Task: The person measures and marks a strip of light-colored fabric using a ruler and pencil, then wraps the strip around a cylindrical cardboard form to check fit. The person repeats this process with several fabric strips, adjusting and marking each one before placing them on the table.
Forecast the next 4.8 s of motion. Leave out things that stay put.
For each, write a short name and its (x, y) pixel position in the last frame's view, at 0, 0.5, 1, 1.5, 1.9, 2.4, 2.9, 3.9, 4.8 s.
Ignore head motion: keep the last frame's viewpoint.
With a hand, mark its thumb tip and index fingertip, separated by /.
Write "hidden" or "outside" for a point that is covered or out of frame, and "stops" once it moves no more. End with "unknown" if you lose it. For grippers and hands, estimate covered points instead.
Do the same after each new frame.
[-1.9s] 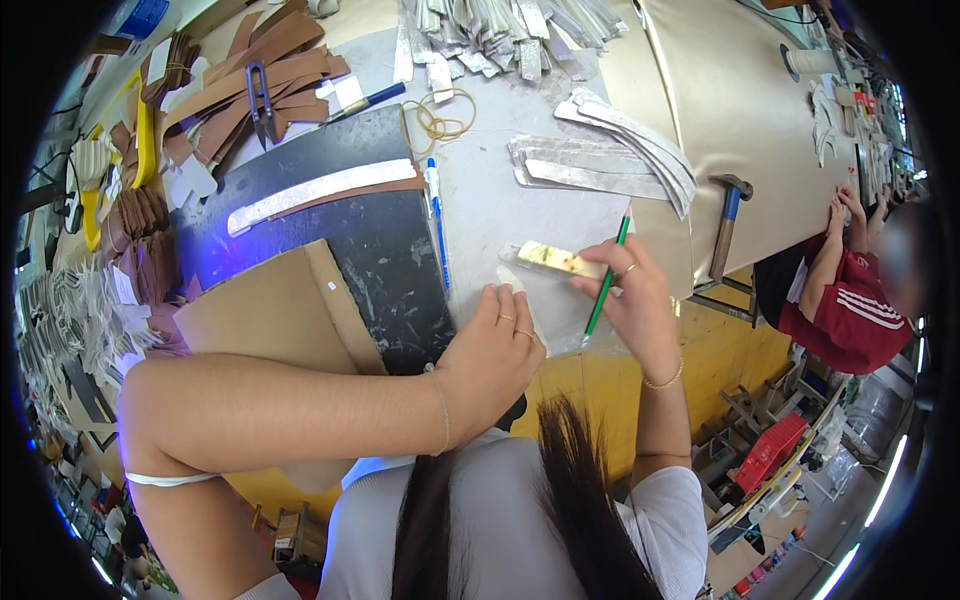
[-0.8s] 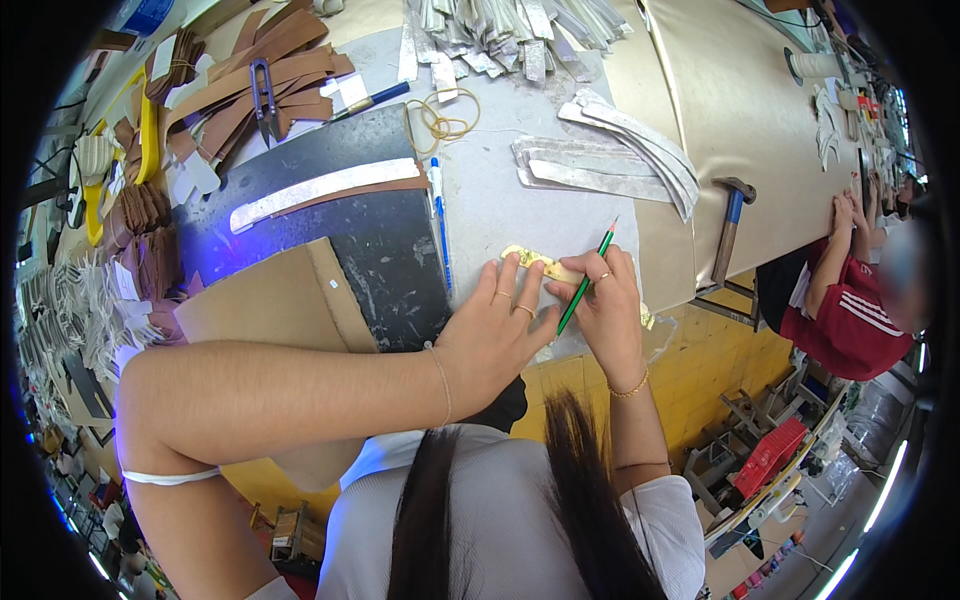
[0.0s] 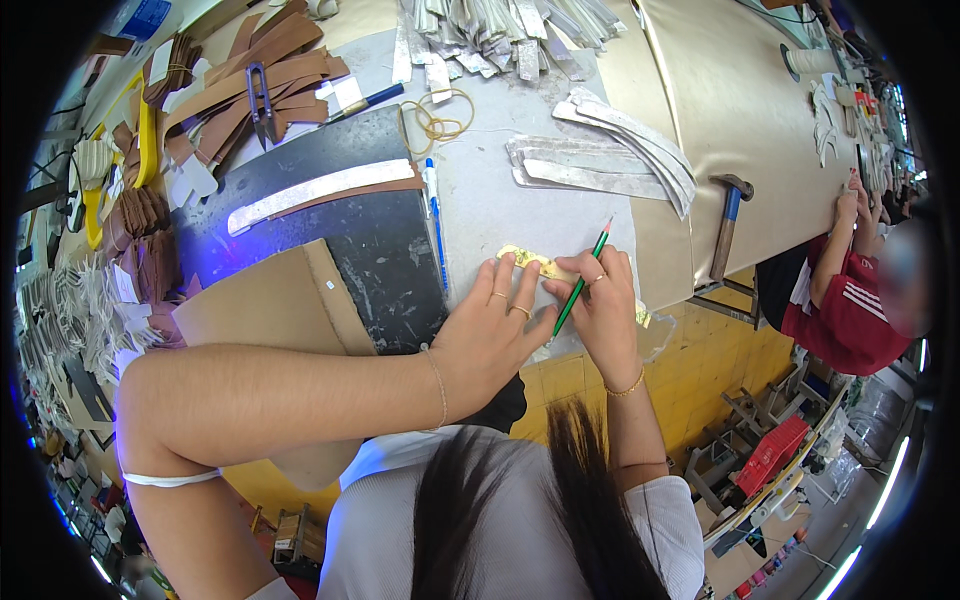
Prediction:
green pencil: (582, 279) (609, 292) (618, 282) (610, 275) (624, 285) (593, 293) (659, 301) (642, 238) (589, 265)
yellow template ruler: (566, 274) (572, 277) (566, 275) (559, 273) (570, 277) (560, 271) (600, 265) (599, 196) (560, 246)
silver fabric strip: hidden hidden hidden hidden hidden (549, 279) (566, 279) (630, 136) (646, 143)
left hand: (513, 344)/(553, 304) (508, 341)/(538, 304) (506, 339)/(535, 302) (504, 341)/(535, 301) (503, 341)/(534, 301) (499, 396)/(518, 371) (505, 393)/(516, 372) (501, 389)/(518, 359) (317, 143)/(333, 78)
right hand: (551, 285)/(564, 265) (571, 272)/(585, 239) (567, 261)/(571, 268) (557, 257)/(564, 266) (574, 260)/(578, 253) (566, 286)/(583, 279) (610, 286)/(633, 281) (614, 217)/(629, 204) (565, 253)/(571, 234)

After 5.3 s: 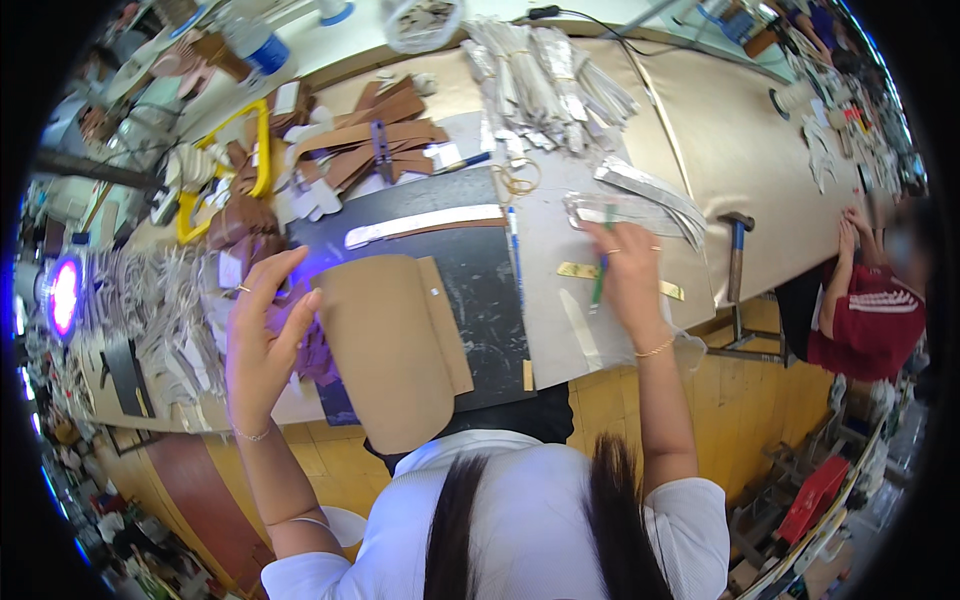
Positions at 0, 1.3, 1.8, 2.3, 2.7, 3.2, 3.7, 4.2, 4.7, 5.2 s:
green pencil: (602, 267) (451, 277) stops
blue thread snips: (381, 151) (381, 151) (381, 151) (381, 151) (381, 151) (372, 135) (403, 156) (394, 177) stops
silver fabric strip: (660, 190) (628, 178) (576, 210) (541, 225) (504, 252) (392, 143) (489, 175) (607, 227) (367, 359) (396, 370)
brown strip with gray tip: hidden hidden hidden hidden (342, 138) (331, 138) (314, 105) (412, 360) (377, 369) (388, 373)
left hand: (315, 297)/(303, 255) (238, 345)/(234, 333) (239, 344)/(234, 337) (235, 322)/(215, 316) (305, 171)/(294, 152) (300, 161)/(281, 167) (276, 105)/(278, 97) (362, 356)/(369, 330) (351, 378)/(358, 349) (355, 388)/(346, 356)
right hand: (601, 253)/(589, 229) (651, 190)/(652, 184) (595, 211)/(593, 206) (566, 234)/(560, 225) (527, 256)/(521, 248) (385, 163)/(410, 142) (437, 155)/(431, 144) (581, 151)/(581, 164) (390, 350)/(400, 343) (427, 358)/(437, 350)

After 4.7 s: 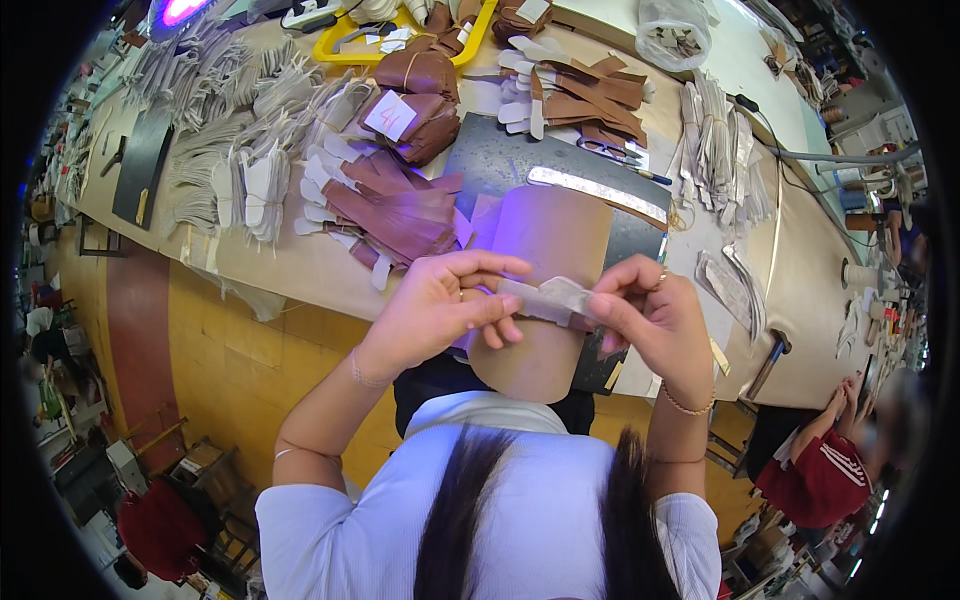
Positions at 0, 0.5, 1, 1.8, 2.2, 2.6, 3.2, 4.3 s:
silver fabric strip: (570, 295) (619, 323) (526, 313) (525, 314) (526, 314) (544, 315) stops
brown strip with gray tip: (543, 307) (561, 317) (532, 328) hidden hidden (539, 328) (539, 327) (545, 308)
left hand: (513, 303)/(523, 278) (510, 316)/(519, 279) (496, 284)/(516, 287) (503, 321)/(517, 288) (503, 316)/(509, 283) (503, 311)/(505, 275) (498, 311)/(503, 290) (459, 313)/(439, 271)
right hand: (591, 299)/(594, 297) (646, 325)/(648, 322) (548, 308)/(556, 314) (546, 310)/(558, 311) (546, 313)/(559, 311) (565, 322)/(570, 310) (568, 316)/(573, 310) (579, 333)/(596, 326)

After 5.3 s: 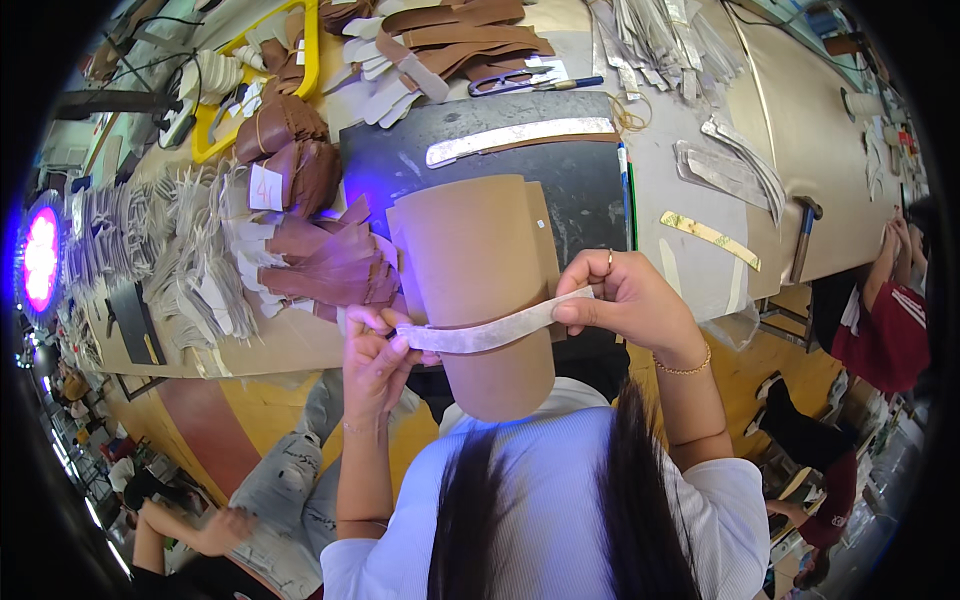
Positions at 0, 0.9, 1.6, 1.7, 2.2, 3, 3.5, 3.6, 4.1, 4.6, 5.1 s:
silver fabric strip: (495, 331) (480, 332) (520, 296) (513, 279) (468, 317) (494, 308) (503, 142) stops
brown strip with gray tip: (492, 321) (464, 329) hidden hidden hidden (481, 312) (494, 152) stops
silver fabric strip: hidden hidden hidden hidden hidden hidden hidden hidden (721, 135) (724, 147) (768, 145)
brown strip with gray tip: hidden hidden hidden hidden hidden hidden hidden hidden (412, 70) (432, 43) (441, 21)
left hand: (401, 340)/(376, 322) (391, 340)/(363, 316) (426, 298)/(400, 259) (431, 298)/(405, 261) (400, 320)/(370, 290) (364, 327)/(352, 288) (394, 156)/(398, 144) (391, 159)/(389, 147) (394, 77)/(383, 91) (421, 72)/(391, 79) (385, 119)/(404, 91)
right hand: (553, 308)/(559, 301) (525, 318)/(536, 281) (364, 390)/(355, 346) (369, 369)/(348, 330) (503, 371)/(489, 273) (582, 285)/(578, 217) (580, 118)/(582, 101) (625, 123)/(628, 105) (733, 144)/(732, 132) (739, 154)/(741, 149) (777, 150)/(778, 152)

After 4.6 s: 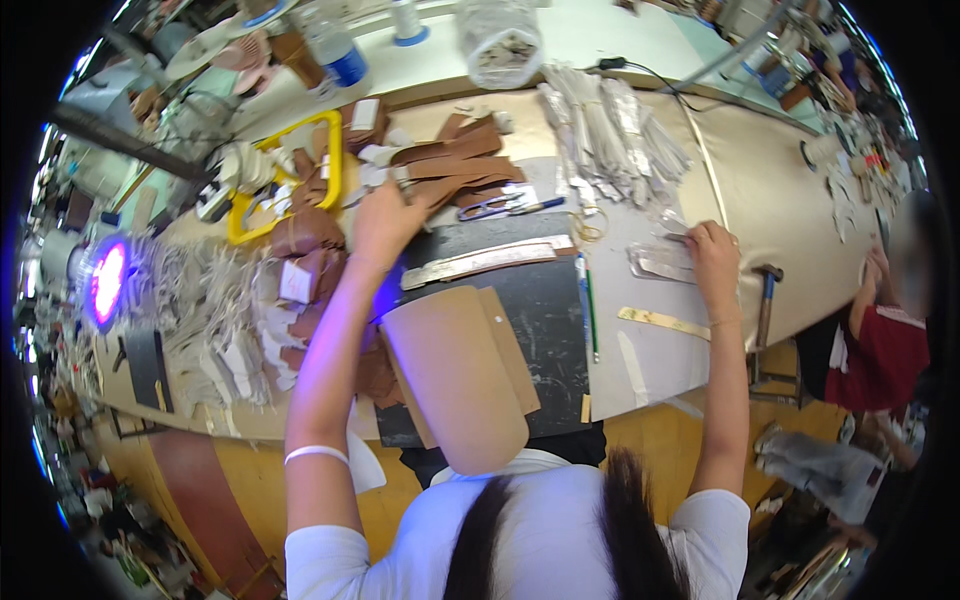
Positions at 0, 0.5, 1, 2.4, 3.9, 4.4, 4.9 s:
silver fabric strip: (678, 237) (712, 227) (534, 358) (432, 398) (464, 390) (461, 392) (453, 395)
brown strip with gray tip: (427, 169) (424, 185) (476, 383) (440, 411) (467, 378) (458, 385) (447, 388)
left hand: (419, 197)/(396, 200) (389, 257)/(401, 235) (427, 407)/(424, 383) (418, 409)/(422, 381) (407, 411)/(379, 392) (400, 411)/(374, 388) (392, 415)/(367, 387)
right hand: (692, 240)/(693, 236) (720, 229)/(721, 230) (561, 360)/(558, 345) (439, 393)/(454, 387) (488, 384)/(512, 366) (489, 371)/(507, 373) (500, 357)/(500, 363)

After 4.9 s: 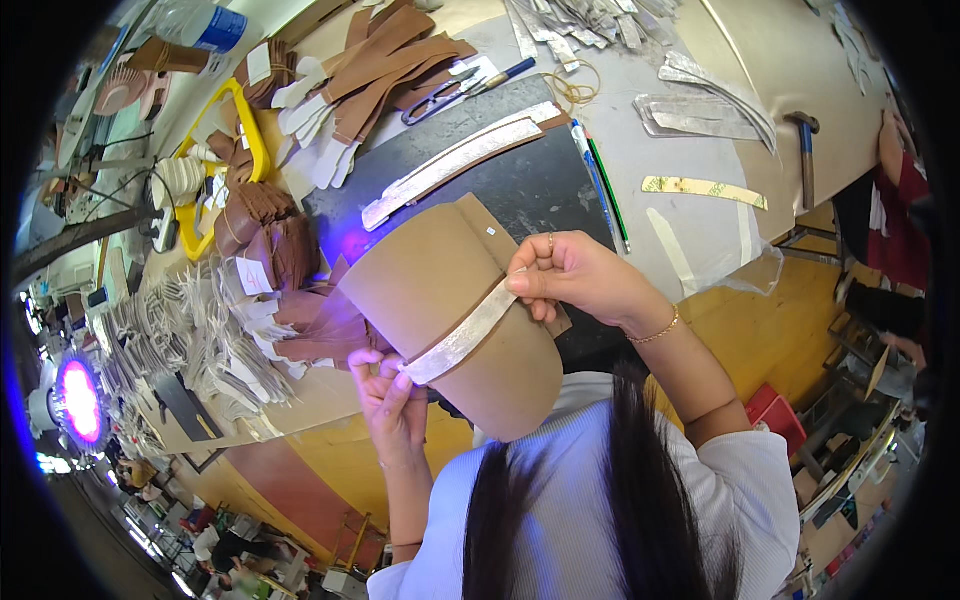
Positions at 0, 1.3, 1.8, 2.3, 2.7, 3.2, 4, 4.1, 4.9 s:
silver fabric strip: (465, 337) (455, 329) (476, 320) (485, 320) (422, 189) (446, 160) stops
brown strip with gray tip: (458, 328) (447, 322) (482, 331) (477, 305) (429, 201) (458, 169) stops
silver fabric strip: hidden hidden hidden hidden hidden (729, 92) (691, 71) (685, 70) (800, 70)
brown strip with gray tip: hidden hidden hidden hidden hidden (380, 72) (359, 75) (358, 75) (485, 170)
left hand: (404, 379)/(369, 355) (417, 380)/(378, 351) (412, 375)/(375, 345) (386, 361)/(359, 333) (317, 272)/(305, 243) (345, 181)/(339, 175) (290, 107)/(284, 114) (292, 102)/(289, 108) (327, 235)/(326, 187)
right hand: (507, 282)/(511, 285) (490, 432)/(446, 341) (545, 283)/(541, 186) (595, 323)/(599, 140) (555, 129)/(555, 61) (597, 103)/(598, 78) (702, 83)/(705, 77) (700, 85)/(705, 83) (803, 93)/(797, 83)

